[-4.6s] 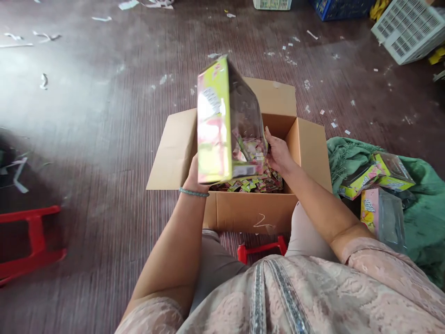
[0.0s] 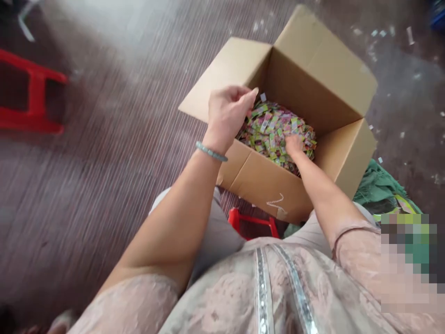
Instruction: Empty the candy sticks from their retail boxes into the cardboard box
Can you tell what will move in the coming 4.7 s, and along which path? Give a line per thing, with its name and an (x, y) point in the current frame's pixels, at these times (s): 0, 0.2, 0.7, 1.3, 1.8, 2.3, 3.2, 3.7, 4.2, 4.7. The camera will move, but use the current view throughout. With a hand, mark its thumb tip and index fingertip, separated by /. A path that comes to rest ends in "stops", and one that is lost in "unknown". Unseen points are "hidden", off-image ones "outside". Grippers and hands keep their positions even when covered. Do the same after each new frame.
green and pink candy wrapper: hidden hidden (298, 174) (317, 159) (310, 169) (312, 153) (329, 153) (323, 154) (326, 154) (316, 154)
left hand: (251, 86)/(255, 104) (256, 91)/(257, 100) (314, 160)/(292, 155) (317, 148)/(303, 148) (310, 157)/(303, 164) (311, 152)/(304, 158) (316, 156)/(312, 148) (323, 162)/(301, 165) (333, 160)/(314, 165) (325, 161)/(309, 162)
right hand: (285, 143)/(284, 142) (287, 140)/(289, 143) (298, 165)/(300, 164) (328, 144)/(318, 154) (313, 154)/(312, 162) (321, 142)/(320, 150) (347, 149)/(327, 147) (340, 151)/(335, 143) (344, 156)/(336, 144) (326, 158)/(324, 156)

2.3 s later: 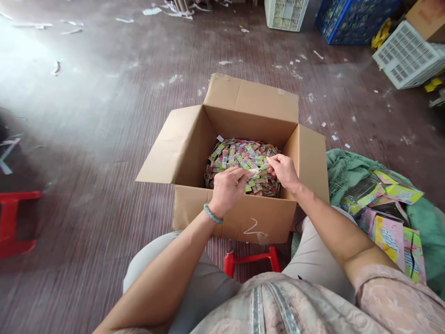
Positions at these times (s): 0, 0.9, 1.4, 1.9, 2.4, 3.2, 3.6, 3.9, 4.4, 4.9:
green and pink candy wrapper: (258, 172) (261, 168) (259, 171) (254, 172) (253, 174) (250, 176) (252, 175) (251, 169) (241, 165) (249, 162)
pink lollipop on a white stick: hidden hidden hidden hidden hidden hidden hidden (269, 164) (278, 155) (275, 170)
left hand: (250, 172)/(250, 180) (255, 175)/(254, 168) (263, 177)/(249, 187) (258, 175)/(254, 184) (260, 178)/(254, 182) (252, 176)/(248, 176) (255, 176)/(253, 176) (247, 167)/(244, 175) (238, 165)/(231, 176) (244, 162)/(239, 173)
right hand: (265, 158)/(269, 165) (267, 161)/(262, 163) (267, 164)/(266, 158) (266, 169)/(264, 159) (261, 174)/(261, 172) (258, 178)/(259, 180) (261, 172)/(262, 177) (277, 159)/(278, 165) (294, 149)/(292, 156) (296, 160)/(291, 165)

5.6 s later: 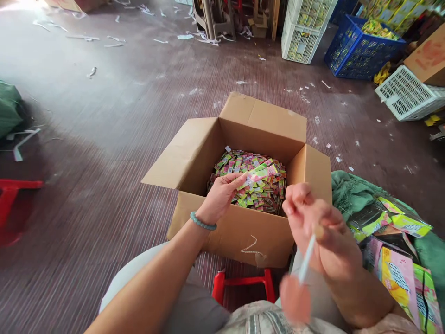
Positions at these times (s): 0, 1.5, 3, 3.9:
green and pink candy wrapper: (259, 173) (248, 190) (248, 201) (251, 203)
left hand: (251, 176)/(248, 181) (246, 175)/(238, 178) (249, 182)/(243, 185) (250, 183)/(245, 185)
right hand: (311, 226)/(295, 234) (250, 211)/(254, 225) (243, 228)/(246, 228) (246, 222)/(248, 229)

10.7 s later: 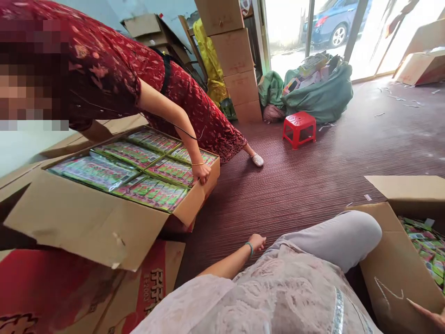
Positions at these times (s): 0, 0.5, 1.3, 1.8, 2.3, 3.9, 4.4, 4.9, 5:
red-printed cardboard carton: (129, 186) (129, 186) (243, 178) (283, 169) hidden (312, 168) (317, 156) (324, 149) (326, 147)
large open brown cardboard box: hidden hidden (439, 264) outside outside outside outside outside outside
left hand: (273, 234)/(270, 240) (224, 190)/(200, 175) (250, 188)/(242, 185) (319, 186)/(318, 177) unknown

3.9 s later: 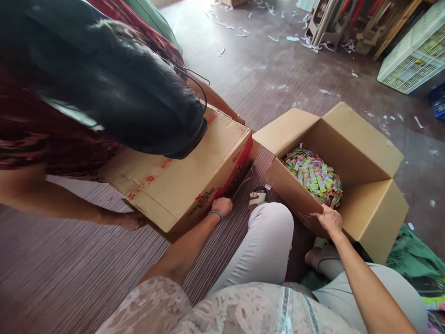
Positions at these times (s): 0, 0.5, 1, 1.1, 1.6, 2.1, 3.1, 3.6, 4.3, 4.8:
red-printed cardboard carton: (184, 172) (168, 162) (160, 152) (158, 148) (160, 151) (160, 154) (160, 160) (153, 152) outside outside
large open brown cardboard box: (327, 181) (327, 179) (332, 181) (334, 185) (334, 183) (337, 186) (337, 186) (339, 187) (336, 186) (329, 186)
left hand: (234, 206)/(228, 207) (222, 204)/(216, 209) (217, 202)/(208, 207) (217, 205)/(210, 210) (216, 208)/(204, 214) unknown
right hand: (313, 212)/(318, 211) (311, 212)/(316, 212) (311, 211)/(314, 210) (312, 212)/(314, 210) (311, 211)/(313, 209) (310, 211)/(313, 209) (309, 212)/(312, 208) (307, 211)/(310, 207) (309, 212)/(312, 208) (313, 210)/(322, 199)

